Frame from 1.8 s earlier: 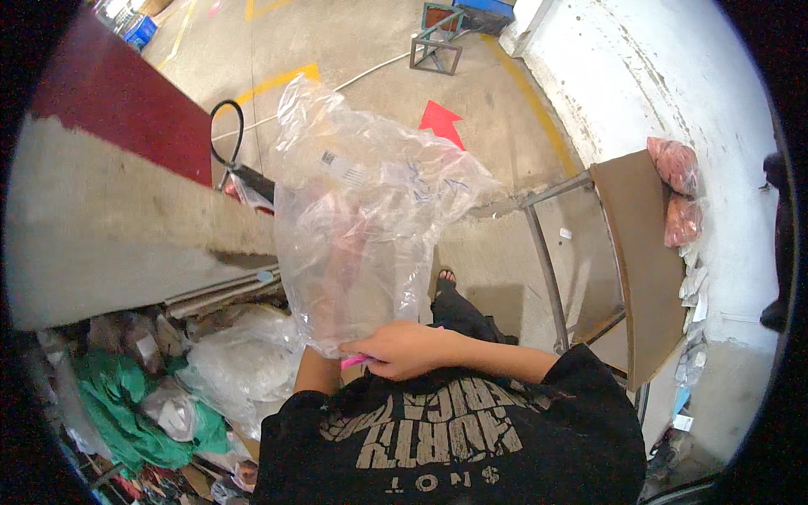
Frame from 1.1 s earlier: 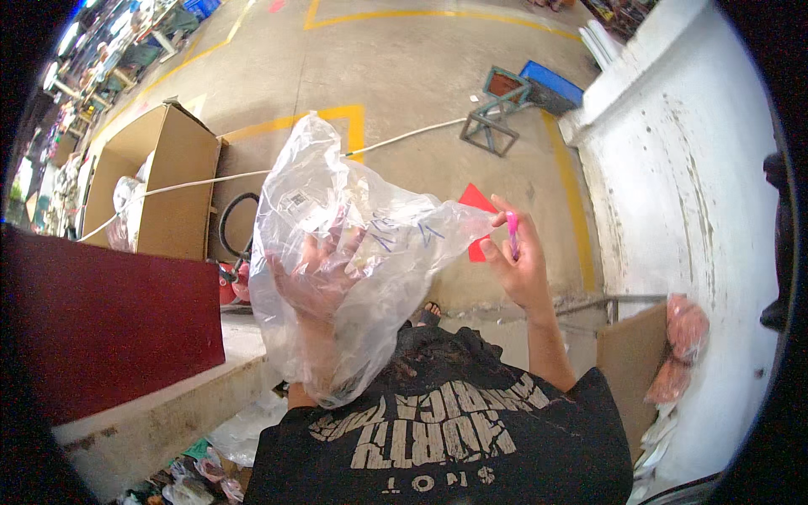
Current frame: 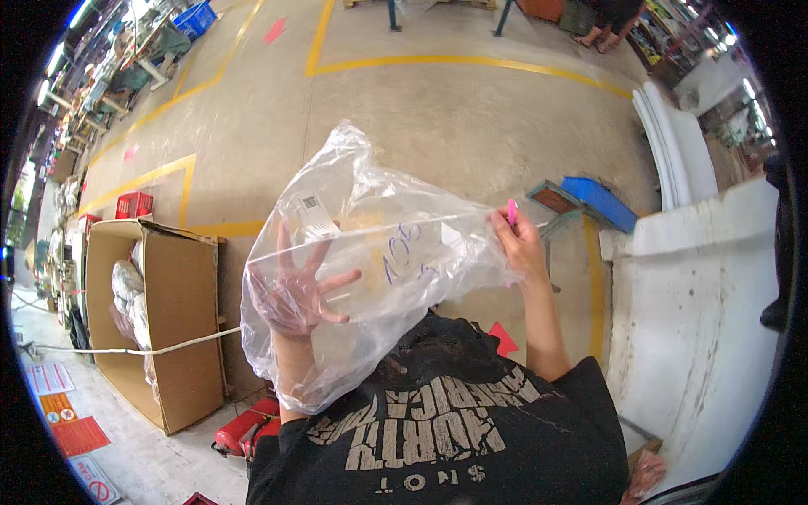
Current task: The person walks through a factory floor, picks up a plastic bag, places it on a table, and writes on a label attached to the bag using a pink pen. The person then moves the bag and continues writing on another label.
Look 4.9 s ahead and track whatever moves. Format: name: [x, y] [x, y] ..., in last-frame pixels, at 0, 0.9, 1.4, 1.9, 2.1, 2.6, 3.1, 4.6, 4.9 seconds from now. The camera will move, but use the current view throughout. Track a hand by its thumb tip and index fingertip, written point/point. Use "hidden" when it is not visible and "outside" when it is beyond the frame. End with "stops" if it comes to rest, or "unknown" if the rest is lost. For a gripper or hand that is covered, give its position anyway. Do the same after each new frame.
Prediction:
clear plastic bag: [360, 265] [364, 101] [344, 32] [334, 7] [334, 3] outside outside outside outside
pink pen: [511, 215] [395, 42] [374, 19] outside outside outside outside outside outside
left hand: [248, 262]/[291, 220] [330, 98]/[335, 96] [286, 71]/[289, 77] [273, 22]/[276, 26] [272, 3]/[274, 7] outside outside outside outside
right hand: [493, 217]/[486, 222] [432, 123]/[432, 133] [370, 17]/[374, 23] [348, 9]/[349, 12] [348, 4]/[349, 6] outside outside outside outside

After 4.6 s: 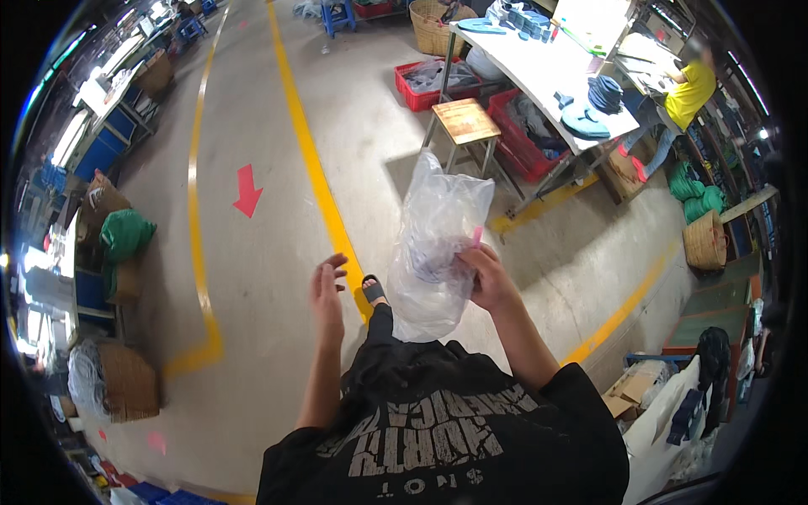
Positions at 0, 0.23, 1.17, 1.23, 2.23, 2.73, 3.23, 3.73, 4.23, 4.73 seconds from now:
clear plastic bag: [433, 250] [408, 164] [410, 13] [412, 11] [482, 8] [505, 21] [503, 39] stops
pink pen: [477, 236] [452, 171] [460, 22] [461, 20] [522, 47] [534, 49] [533, 60] [532, 40] stops
left hand: [361, 293]/[369, 275] [322, 194]/[324, 188] [361, 22]/[358, 26] [366, 17]/[364, 21] [470, 3]/[467, 3] [505, 26]/[512, 19] [505, 53]/[519, 48] [505, 53]/[519, 48] unknown
right hand: [458, 266]/[443, 261] [441, 188]/[420, 184] [450, 28]/[447, 33] [455, 23]/[451, 27] [520, 42]/[525, 54] [530, 54]/[537, 54] [526, 62]/[534, 65] [554, 24]/[555, 23] [574, 37]/[578, 37] [576, 33]/[578, 34]

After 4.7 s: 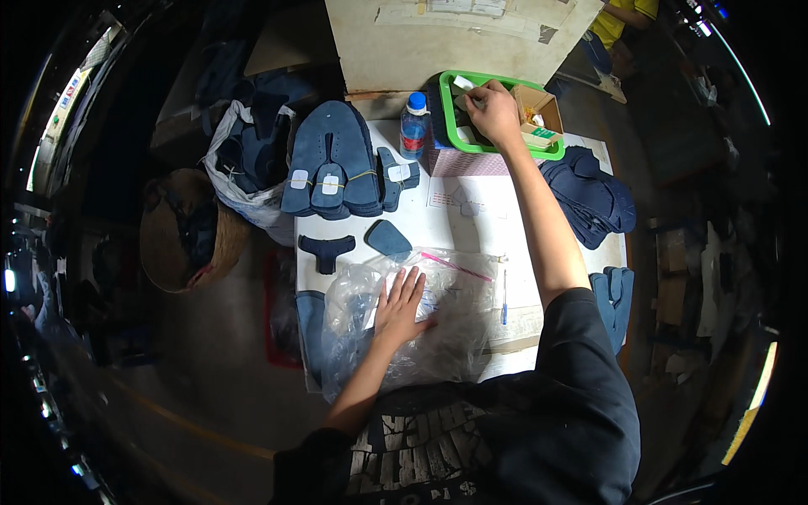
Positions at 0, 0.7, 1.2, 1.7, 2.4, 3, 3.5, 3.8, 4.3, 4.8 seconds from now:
clear plastic bag: [407, 318] [407, 318] [406, 337] stops
plastic bottle with blue cap: [413, 126] [413, 126] [416, 129] [407, 306] [365, 342] [344, 340] [342, 332] [347, 324] [404, 241] [397, 116]
small blue fabric scrap: hidden [460, 105] hidden hidden [449, 333] [437, 331] [433, 326] [432, 322] [468, 295] [488, 306]
white paper slip: [463, 85] [476, 100] stops
left hand: [432, 324]/[421, 275] [435, 323]/[422, 275] [395, 285]/[394, 263] [427, 318]/[400, 274] [385, 353]/[415, 327] [370, 344]/[408, 323] [367, 337]/[408, 318] [368, 333]/[410, 309] [424, 262]/[412, 216] [414, 120]/[391, 102]
right hand: [463, 102]/[462, 96] [457, 102]/[460, 89] [411, 111]/[427, 95] [423, 329]/[415, 293] [454, 346]/[451, 331] [440, 340]/[436, 330] [435, 337]/[432, 328] [433, 331]/[432, 324] [472, 305]/[472, 294] [492, 311]/[492, 306]

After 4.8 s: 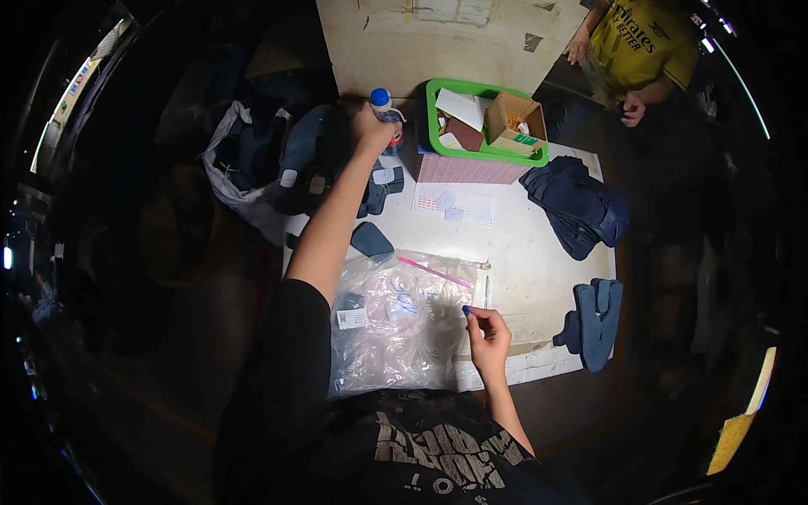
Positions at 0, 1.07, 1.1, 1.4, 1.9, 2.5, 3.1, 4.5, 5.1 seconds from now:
clear plastic bag: [401, 322] [386, 333] [386, 334] [387, 330] stops
small blue fabric scrap: [466, 311] [403, 309] [403, 310] [401, 296] [402, 280] [387, 288] [408, 272] [413, 308] [410, 305]
left hand: [401, 125]/[379, 108] [395, 329]/[392, 274] [395, 329]/[392, 275] [395, 327]/[392, 273] [394, 325]/[389, 270] [392, 326]/[386, 269] stops
right hand: [469, 316]/[469, 311] [412, 308]/[414, 306] [407, 315]/[408, 313] [408, 297]/[408, 293] [407, 286]/[406, 281] [389, 302]/[388, 297] [407, 284]/[409, 280] [420, 312]/[421, 308] [420, 307]/[419, 304]

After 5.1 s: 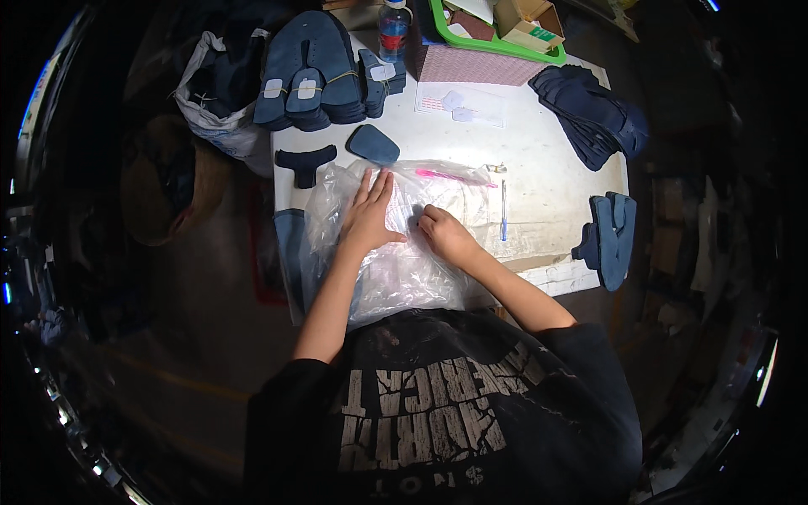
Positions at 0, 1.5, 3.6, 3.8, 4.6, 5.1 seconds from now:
clear plastic bag: [398, 242] [398, 240] [286, 414] [291, 437] outside outside
pink pen: [454, 178] [454, 178] [280, 357] [275, 387] outside outside
small blue fabric scrap: [420, 218] [442, 195] hidden hidden hidden hidden
left hand: [398, 241]/[388, 174] [398, 237]/[388, 172] [292, 435]/[292, 430] [294, 461]/[292, 456] outside outside
right hand: [431, 219]/[430, 216] [440, 208]/[441, 204] [310, 354]/[311, 347] [289, 383]/[292, 381] outside/[281, 503] outside

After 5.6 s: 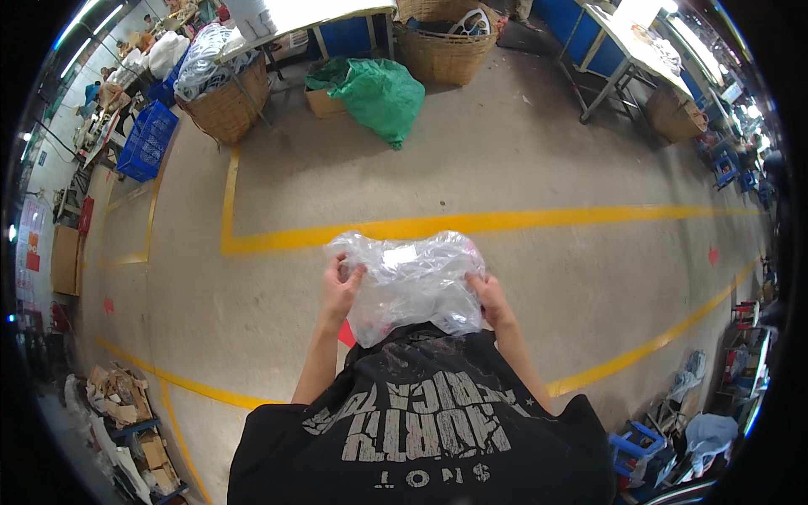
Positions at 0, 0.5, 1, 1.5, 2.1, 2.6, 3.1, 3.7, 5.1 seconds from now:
clear plastic bag: [409, 285] [351, 120] [361, 128] [393, 115] [401, 114] [450, 150] [545, 118] [582, 42] [613, 22]
pink pen: [394, 247] [416, 101] hidden hidden [421, 129] [483, 113] [540, 102] [571, 32] [612, 17]
small stack of white cards: hidden hidden hidden hidden [325, 19] [337, 17] [464, 18] [555, 24] [603, 13]
left hand: [362, 264]/[352, 251] [291, 139]/[286, 135] [328, 145]/[329, 150] [314, 52]/[312, 52] [325, 22]/[320, 16] [344, 17]/[341, 15] [466, 19]/[464, 19] [554, 25]/[554, 27] [604, 9]/[605, 14]
right hand: [466, 275]/[460, 276] [411, 116]/[415, 116] [385, 130]/[396, 133] [418, 111]/[426, 120] [411, 126]/[409, 134] [447, 161]/[443, 168] [530, 98]/[549, 104] [557, 26]/[559, 31] [606, 15]/[604, 16]

